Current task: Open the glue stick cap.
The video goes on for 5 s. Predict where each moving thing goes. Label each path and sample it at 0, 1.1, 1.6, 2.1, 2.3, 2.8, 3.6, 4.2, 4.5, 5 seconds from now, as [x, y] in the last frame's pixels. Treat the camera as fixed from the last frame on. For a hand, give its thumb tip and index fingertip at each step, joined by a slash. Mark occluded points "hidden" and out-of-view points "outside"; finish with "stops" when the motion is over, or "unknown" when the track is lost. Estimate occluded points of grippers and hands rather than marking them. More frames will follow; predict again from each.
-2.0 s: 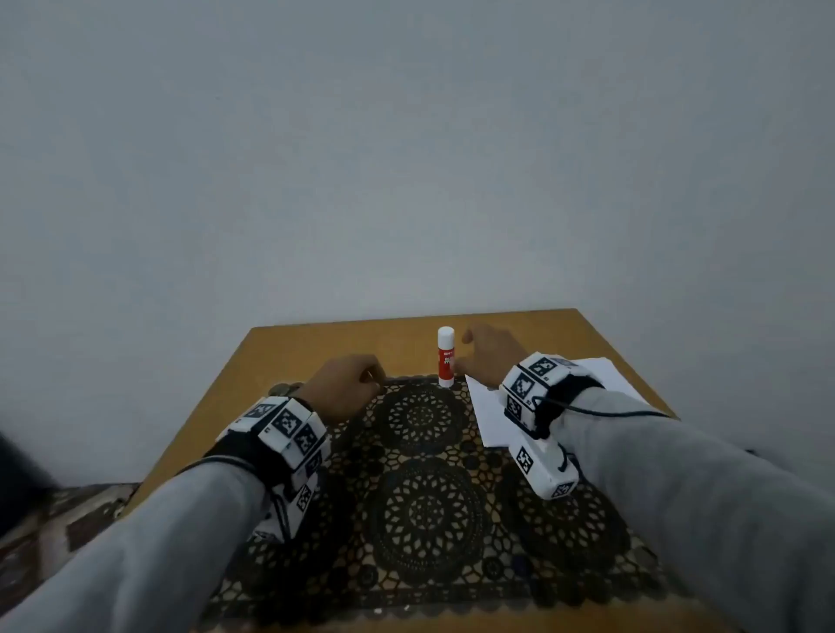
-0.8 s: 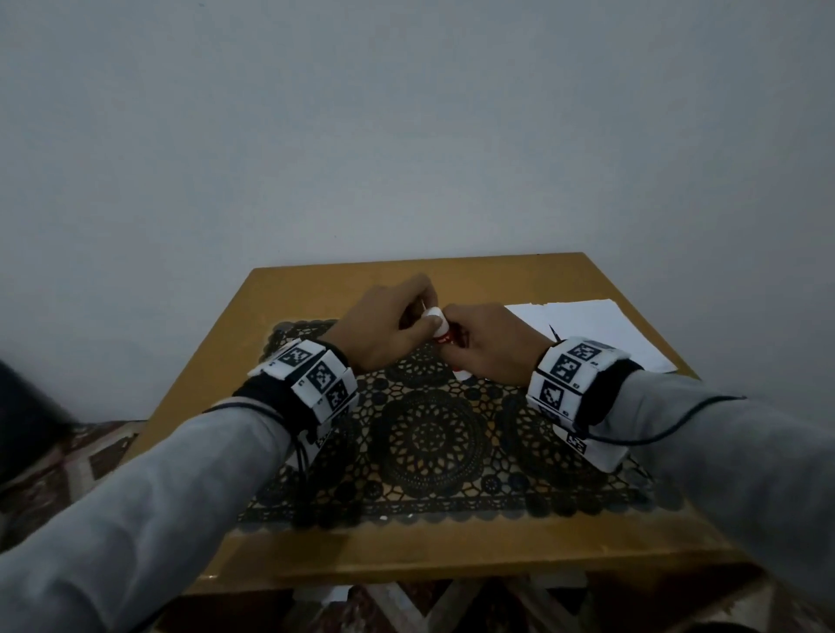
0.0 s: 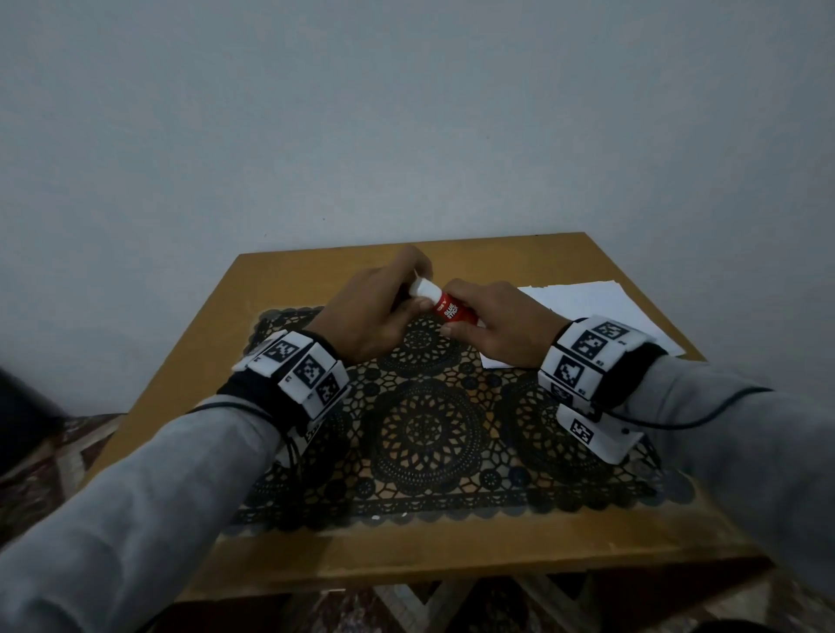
white glue stick cap: [425, 290] [430, 298] [423, 294] [417, 300] [427, 302] [415, 297] [420, 301] [416, 308] [413, 310] [423, 304]
left hand: [428, 298]/[424, 277] [433, 286]/[421, 298] [433, 297]/[423, 290] [431, 310]/[424, 298] [433, 289]/[414, 315] [430, 305]/[421, 297] [438, 295]/[422, 318] [436, 309]/[432, 309] [429, 309]/[434, 309] [431, 306]/[429, 316]
right hand: [440, 328]/[442, 310] [449, 307]/[448, 294] [448, 309]/[449, 300] [443, 315]/[446, 307] [444, 313]/[451, 306] [441, 311]/[448, 303] [449, 319]/[461, 299] [445, 322]/[447, 301] [445, 326]/[442, 304] [439, 325]/[431, 302]

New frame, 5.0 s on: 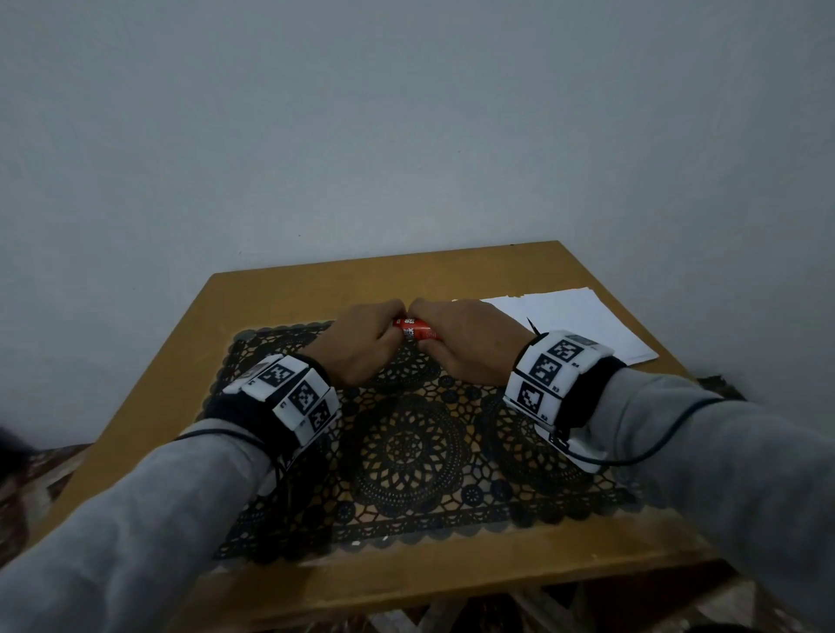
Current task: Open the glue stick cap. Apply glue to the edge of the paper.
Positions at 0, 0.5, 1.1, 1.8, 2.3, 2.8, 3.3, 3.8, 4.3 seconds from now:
red and white glue stick: [419, 329] [435, 317] [443, 303] [440, 311] [438, 319] [477, 253] [496, 256] [484, 268] [432, 285]
white glue stick cap: [399, 319] [408, 313] [417, 298] [413, 305] [410, 310] [333, 251] [297, 297] [295, 304] [291, 316]
left hand: [406, 322]/[406, 331] [420, 311]/[407, 325] [420, 308]/[422, 296] [424, 306]/[415, 308] [425, 318]/[417, 317] [341, 249]/[318, 276] [307, 296]/[295, 286] [325, 305]/[315, 281] [430, 268]/[439, 275]
right hand: [416, 340]/[407, 317] [425, 325]/[434, 315] [423, 309]/[447, 295] [420, 320]/[438, 307] [413, 327]/[419, 310] [454, 266]/[469, 269] [490, 267]/[483, 259] [482, 273]/[476, 265] [429, 309]/[455, 291]

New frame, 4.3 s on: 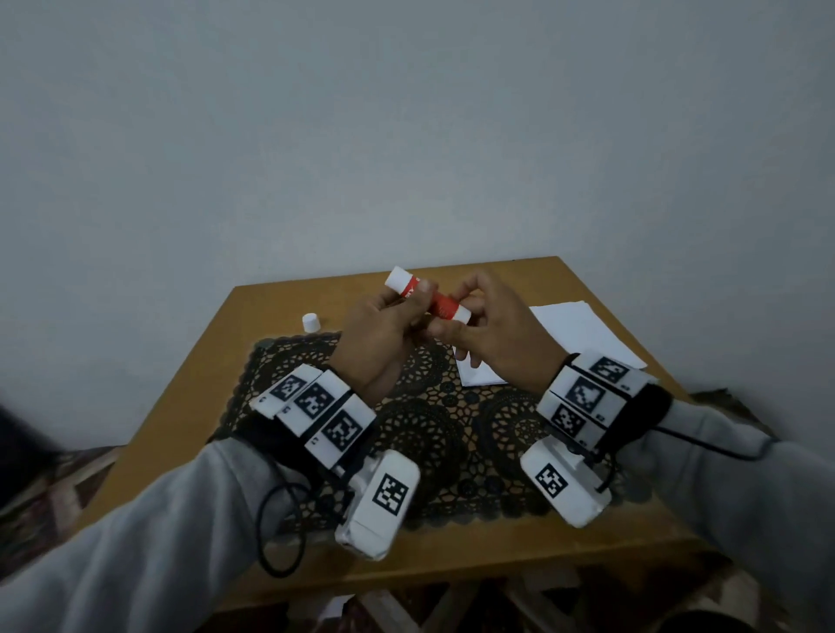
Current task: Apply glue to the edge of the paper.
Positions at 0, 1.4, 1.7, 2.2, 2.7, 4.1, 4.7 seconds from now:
red and white glue stick: [432, 299] [431, 298] [435, 302] [441, 304] [444, 309] [574, 306] [572, 291]
white paper sheet: [479, 369] [479, 369] [479, 369] [479, 369] [479, 369] [510, 342] [512, 345]
left hand: [429, 284]/[439, 290] [430, 289]/[441, 287] [432, 294]/[443, 290] [440, 296]/[449, 293] [444, 300]/[455, 302] [500, 356]/[489, 364] [486, 354]/[491, 357]
right hand: [428, 320]/[452, 304] [464, 302]/[452, 331] [461, 313]/[452, 328] [473, 307]/[456, 343] [480, 309]/[458, 346] [592, 298]/[579, 313] [588, 278]/[579, 295]

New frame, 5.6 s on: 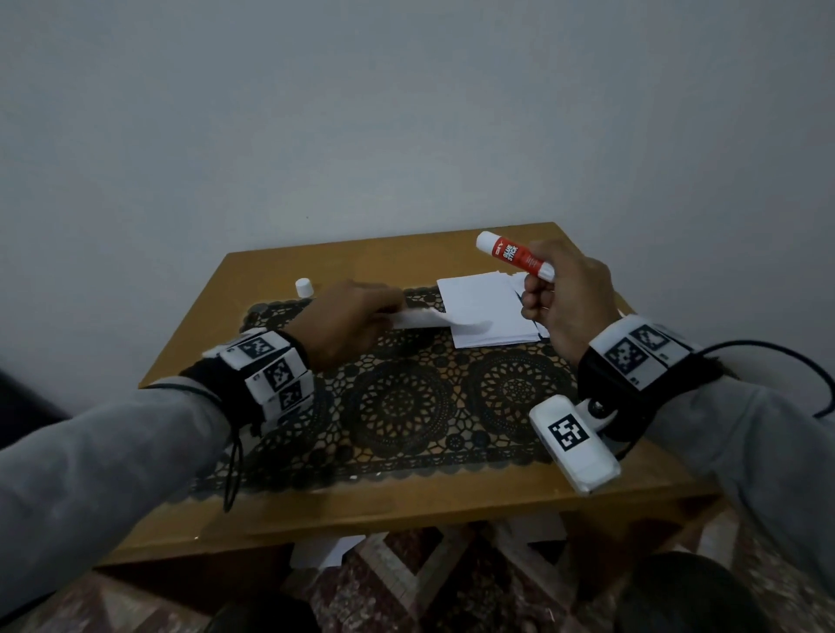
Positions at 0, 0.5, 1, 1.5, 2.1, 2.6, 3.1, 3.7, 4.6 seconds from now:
red and white glue stick: [517, 256] [450, 292] [365, 339] [332, 363] [412, 351] [449, 324] [429, 358] [440, 409] [472, 351]
white paper sheet: [423, 317] [389, 409] [375, 412] [371, 413] [394, 413] [389, 414] [389, 415] [390, 417] [373, 397]
left hand: [388, 321]/[395, 323] [299, 403]/[336, 405] [366, 467]/[391, 418] [369, 465]/[388, 417] [372, 428]/[397, 404] [374, 424]/[396, 397] [377, 424]/[405, 388] [388, 424]/[407, 387] [361, 376]/[406, 321]
right hand: [531, 241]/[525, 261] [460, 277]/[452, 287] [361, 315]/[368, 326] [317, 354]/[328, 348] [398, 346]/[413, 342] [432, 318]/[450, 318] [415, 347]/[426, 351] [419, 406]/[433, 407] [453, 333]/[471, 345]

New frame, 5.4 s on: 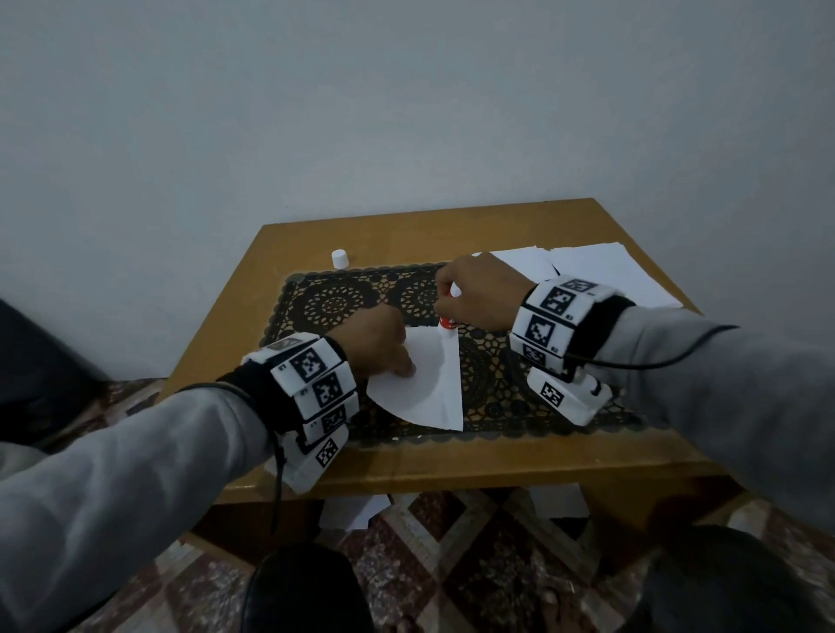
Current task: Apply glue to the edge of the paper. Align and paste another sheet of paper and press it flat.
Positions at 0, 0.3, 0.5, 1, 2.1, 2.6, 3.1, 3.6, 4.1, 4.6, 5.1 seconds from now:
red and white glue stick: [449, 313] [450, 320] [445, 344] [448, 398] [452, 318] [451, 322] [468, 350] [499, 305] [477, 216] [444, 230] [448, 231]
white paper sheet: [419, 377] [414, 384] [413, 386] [407, 381] [416, 374] [416, 376] [417, 373] [423, 373] [432, 370] stops
left hand: [412, 366]/[403, 336] [419, 371]/[425, 329] [419, 374]/[426, 335] [427, 338]/[432, 328] [399, 376]/[408, 342] [400, 372]/[436, 351] [416, 383]/[438, 349] [416, 385]/[434, 352] [417, 387]/[417, 365] [413, 379]/[408, 368] [410, 384]/[405, 371]
right hand: [437, 301]/[444, 305] [437, 310]/[448, 313] [428, 337]/[440, 341] [428, 393]/[440, 396] [438, 308]/[452, 313] [436, 313]/[449, 314] [452, 347]/[468, 346] [505, 315]/[497, 300] [463, 231]/[473, 214] [442, 251]/[453, 236] [534, 244]/[538, 233]

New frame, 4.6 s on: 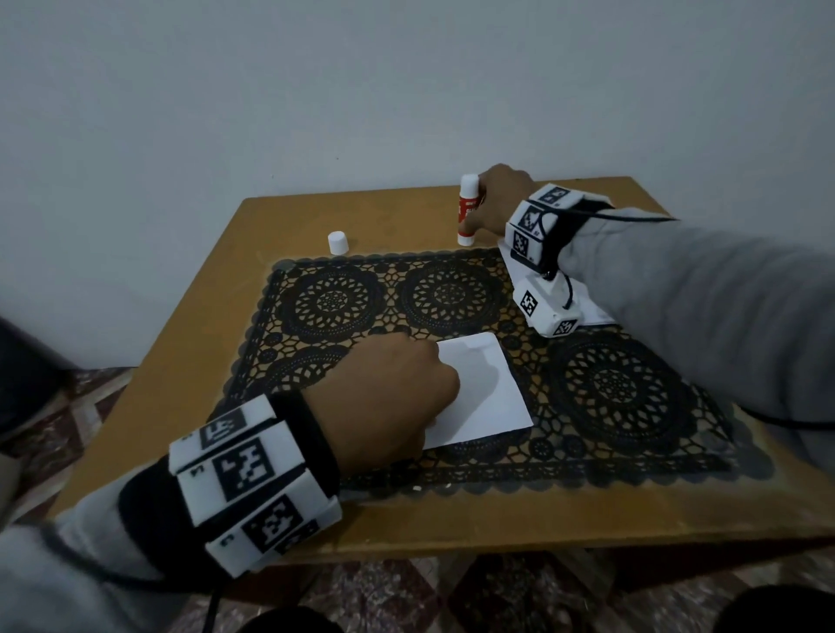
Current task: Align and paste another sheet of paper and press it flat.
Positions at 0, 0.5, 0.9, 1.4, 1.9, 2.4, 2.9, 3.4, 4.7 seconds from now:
white paper sheet: [467, 389] [465, 390] [468, 391] [469, 390] [468, 390] [470, 391] [470, 391] [462, 392] [440, 435]
white paper sheet: [711, 285] [711, 285] [711, 285] [684, 274] [675, 274] [677, 278] [695, 287] [733, 226] [451, 404]
left hand: [436, 404]/[428, 387] [432, 410]/[424, 391] [433, 413]/[429, 390] [438, 413]/[435, 388] [439, 410]/[436, 387] [443, 411]/[439, 387] [444, 409]/[440, 385] [444, 411]/[451, 381] [368, 377]/[337, 399]
right hand: [463, 236]/[475, 218] [579, 231]/[583, 217] [666, 336]/[652, 285] [653, 322]/[646, 299] [647, 320]/[645, 291] [653, 300]/[654, 287] [685, 280]/[656, 260] [707, 204]/[711, 208] [492, 363]/[522, 371]

